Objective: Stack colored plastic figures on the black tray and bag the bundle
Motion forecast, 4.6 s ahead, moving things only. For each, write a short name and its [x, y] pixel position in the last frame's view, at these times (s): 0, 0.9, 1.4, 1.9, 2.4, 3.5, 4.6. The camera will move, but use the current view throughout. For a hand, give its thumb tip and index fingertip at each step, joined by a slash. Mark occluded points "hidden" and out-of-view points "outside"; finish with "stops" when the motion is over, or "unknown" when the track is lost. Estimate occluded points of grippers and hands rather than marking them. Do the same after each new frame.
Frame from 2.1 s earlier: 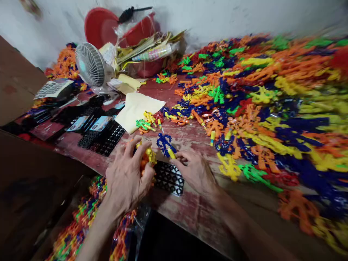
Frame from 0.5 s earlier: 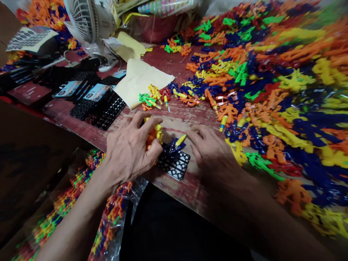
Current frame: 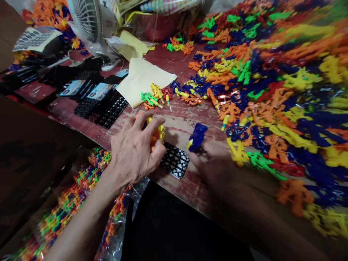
blue plastic figure: [197, 137] [159, 142] [159, 140] [159, 140] hidden hidden hidden
orange plastic figure: [229, 115] [229, 115] [217, 113] [193, 141] [176, 134] hidden hidden
yellow plastic figure: [238, 152] [238, 152] [238, 152] [238, 152] [238, 152] [238, 152] [214, 141]
left hand: [157, 139]/[164, 122] [163, 134]/[163, 123] [166, 134]/[164, 121] [172, 139]/[163, 121] [166, 133]/[167, 124] [189, 128]/[183, 126] [183, 128]/[182, 124]
right hand: [189, 149]/[187, 150] [180, 146]/[174, 143] [228, 124]/[228, 127] [218, 148]/[209, 148] [171, 142]/[169, 140] [241, 140]/[234, 141] [227, 147]/[221, 151]

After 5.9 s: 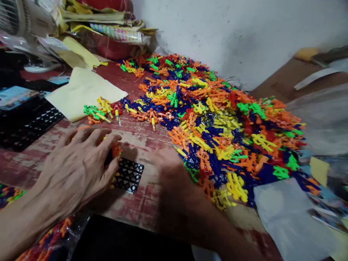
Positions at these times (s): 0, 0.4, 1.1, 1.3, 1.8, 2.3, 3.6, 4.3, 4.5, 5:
blue plastic figure: [190, 157] [190, 157] [134, 156] [128, 159] [125, 167] hidden hidden hidden hidden hidden
orange plastic figure: [152, 116] [152, 116] [152, 116] [152, 116] [152, 116] [152, 116] hidden hidden hidden [121, 155]
yellow plastic figure: [104, 106] [104, 106] [104, 106] [104, 106] [104, 106] [104, 106] [137, 130] [142, 133] stops
green plastic figure: [93, 112] [93, 112] [93, 112] [93, 112] [93, 112] [93, 112] [135, 141] stops
left hand: [120, 157]/[123, 141] [119, 155]/[121, 140] [115, 151]/[120, 138] [118, 151]/[121, 138] unknown
right hand: [152, 161]/[147, 161] [181, 150]/[174, 149] [135, 165]/[132, 164] [125, 168]/[122, 167] [123, 173]/[119, 171] [124, 175]/[119, 171] [130, 153]/[127, 136] [169, 130]/[172, 133] [173, 129]/[173, 130] [140, 162]/[135, 161]

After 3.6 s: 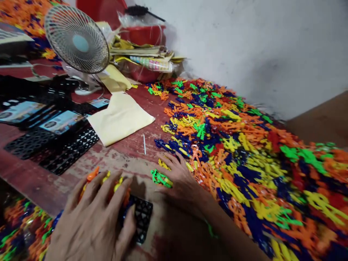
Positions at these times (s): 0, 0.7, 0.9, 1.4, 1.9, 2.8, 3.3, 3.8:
orange plastic figure: hidden hidden hidden [148, 199] [155, 192] [133, 201] [138, 201] hidden
orange plastic figure: hidden [195, 190] [195, 190] [195, 190] [195, 190] [195, 190] [195, 190] [189, 198]
left hand: [129, 207]/[132, 177] [131, 207]/[130, 179] [131, 208]/[132, 177] [132, 205]/[131, 182] [134, 209]/[134, 187] unknown
right hand: [155, 192]/[153, 170] [195, 165]/[197, 168] [201, 166]/[199, 166] [165, 206]/[159, 203] [160, 201]/[157, 202] [142, 203]/[136, 209] [193, 171]/[183, 171] [192, 190]/[189, 184]

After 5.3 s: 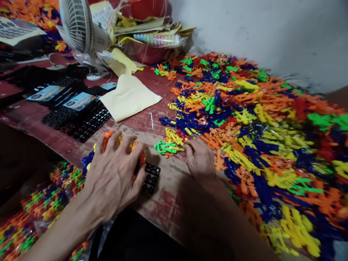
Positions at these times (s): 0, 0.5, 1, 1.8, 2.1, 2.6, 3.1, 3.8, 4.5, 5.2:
yellow plastic figure: [174, 137] [174, 143] [157, 168] [140, 171] hidden hidden hidden hidden hidden hidden
green plastic figure: [165, 148] [165, 148] [165, 148] [164, 146] [167, 158] [148, 157] [148, 159] stops
orange plastic figure: [168, 154] [168, 154] [168, 154] [168, 154] [168, 154] [168, 154] [168, 154] [170, 181] [148, 183] hidden
red plastic figure: [183, 137] [183, 137] [183, 137] [183, 137] [183, 137] [183, 137] [183, 137] [183, 137] [183, 137] [174, 149]
left hand: [144, 163]/[146, 150] [144, 163]/[147, 149] [149, 160]/[146, 150] [146, 162]/[147, 151] [146, 160]/[147, 150] [152, 162]/[148, 148] [151, 162]/[151, 151] [151, 161]/[150, 151] [164, 179]/[153, 151] [144, 169]/[153, 152]
right hand: [188, 146]/[183, 147] [180, 159]/[174, 154] [149, 175]/[145, 173] [179, 152]/[173, 149] [163, 165]/[163, 161] [150, 167]/[149, 173] [179, 142]/[167, 136] [160, 188]/[158, 187] [147, 194]/[140, 182] [178, 161]/[177, 164]

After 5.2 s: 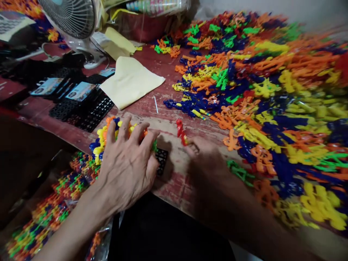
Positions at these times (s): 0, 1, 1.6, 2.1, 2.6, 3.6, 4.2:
red plastic figure: [181, 131] [157, 152] [156, 151] [157, 148] stops
blue plastic figure: [188, 108] [188, 108] [188, 108] [188, 108] [185, 113] [173, 144] [173, 137]
left hand: [151, 152]/[158, 135] [152, 150]/[158, 134] [154, 149]/[159, 133] [159, 151]/[158, 137] stops
right hand: [186, 143]/[185, 146] [160, 160]/[158, 164] [161, 160]/[158, 165] [182, 147]/[173, 142] [192, 128]/[190, 129] [188, 158]/[181, 154] [167, 150]/[165, 154]

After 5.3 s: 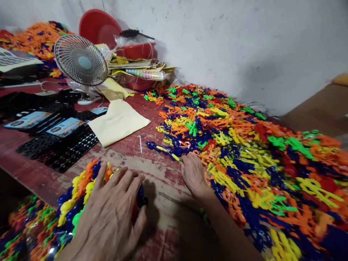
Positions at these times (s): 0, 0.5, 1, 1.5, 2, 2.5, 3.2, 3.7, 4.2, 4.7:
blue plastic figure: [177, 153] [165, 181] [165, 181] [165, 181] [159, 181] [170, 189] [156, 230] [151, 225] hidden hidden
orange plastic figure: hidden hidden [184, 177] [191, 176] [196, 180] stops
left hand: [142, 201]/[145, 182] [139, 197]/[145, 181] [141, 200]/[146, 181] [140, 200]/[146, 182] [140, 199]/[146, 184] [140, 199]/[144, 183] [140, 200]/[146, 183] [143, 201]/[145, 194] [138, 211]/[151, 181] [141, 209]/[149, 181]
right hand: [184, 163]/[180, 163] [185, 165]/[182, 167] [186, 169]/[180, 164] [197, 163]/[192, 167] [171, 184]/[168, 182] [177, 187]/[174, 183] [143, 232]/[139, 235] [142, 242]/[132, 231] [196, 191]/[186, 188] [188, 179]/[184, 165]

